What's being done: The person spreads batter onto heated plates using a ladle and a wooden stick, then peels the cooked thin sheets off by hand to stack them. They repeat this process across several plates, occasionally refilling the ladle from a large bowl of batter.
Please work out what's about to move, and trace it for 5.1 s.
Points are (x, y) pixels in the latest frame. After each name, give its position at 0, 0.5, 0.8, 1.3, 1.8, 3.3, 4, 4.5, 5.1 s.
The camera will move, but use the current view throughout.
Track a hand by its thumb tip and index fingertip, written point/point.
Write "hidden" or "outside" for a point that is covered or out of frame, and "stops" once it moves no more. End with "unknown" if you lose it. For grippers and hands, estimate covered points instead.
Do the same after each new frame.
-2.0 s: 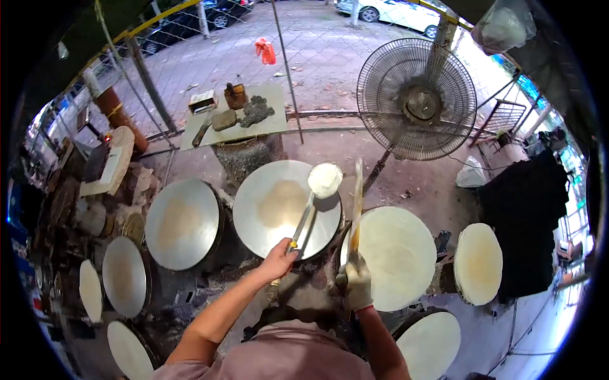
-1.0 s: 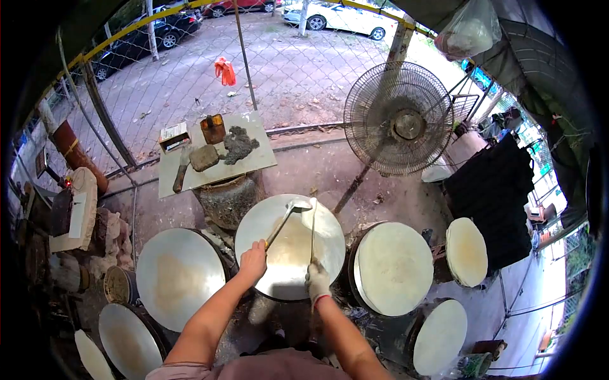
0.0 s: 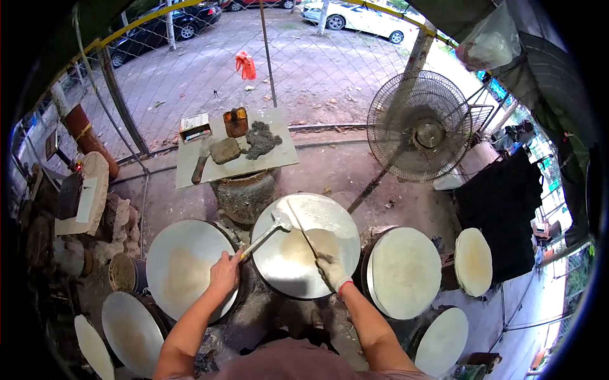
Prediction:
metal ladle with yellow grip: (266, 235) (238, 225) (227, 242) (232, 273) (248, 282) (181, 345) (170, 368) (269, 372) (332, 352)
flat wooden spreading stick: (306, 237) (332, 228) (325, 242) (303, 243) (313, 262) (281, 309) (314, 306) (315, 307) (351, 291)
left hand: (233, 269)/(240, 252) (242, 276)/(241, 269) (246, 288)/(244, 285) (258, 309)/(255, 306) (277, 324)/(268, 319) outside/(206, 375) outside outside outside/(344, 375)
right hand: (319, 264)/(317, 262) (333, 251)/(332, 247) (338, 252)/(336, 246) (322, 246)/(317, 247) (339, 258)/(333, 260) (271, 327)/(276, 325) (306, 321)/(305, 320) (331, 325)/(331, 321) (359, 307)/(358, 303)

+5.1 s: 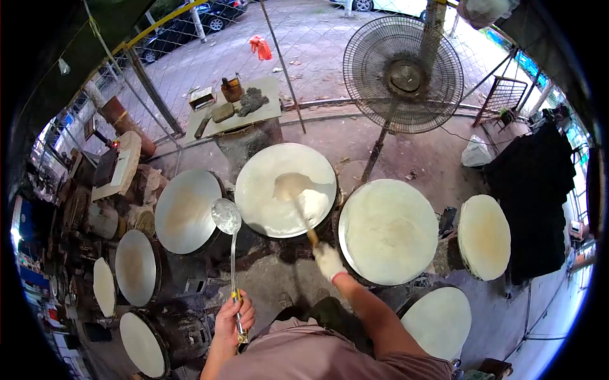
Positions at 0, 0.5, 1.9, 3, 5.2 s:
metal ladle with yellow grip: (233, 258) (218, 249) (239, 250) (257, 223) hidden
flat wooden spreading stick: (310, 231) (320, 191) (310, 202) (283, 228) hidden
left hand: (236, 302)/(243, 294) (217, 292)/(225, 286) (235, 285)/(240, 282) (268, 247)/(267, 251) unknown
right hand: (316, 250)/(320, 248) (315, 199)/(321, 201) (312, 213)/(316, 208) (292, 257)/(291, 250) unknown

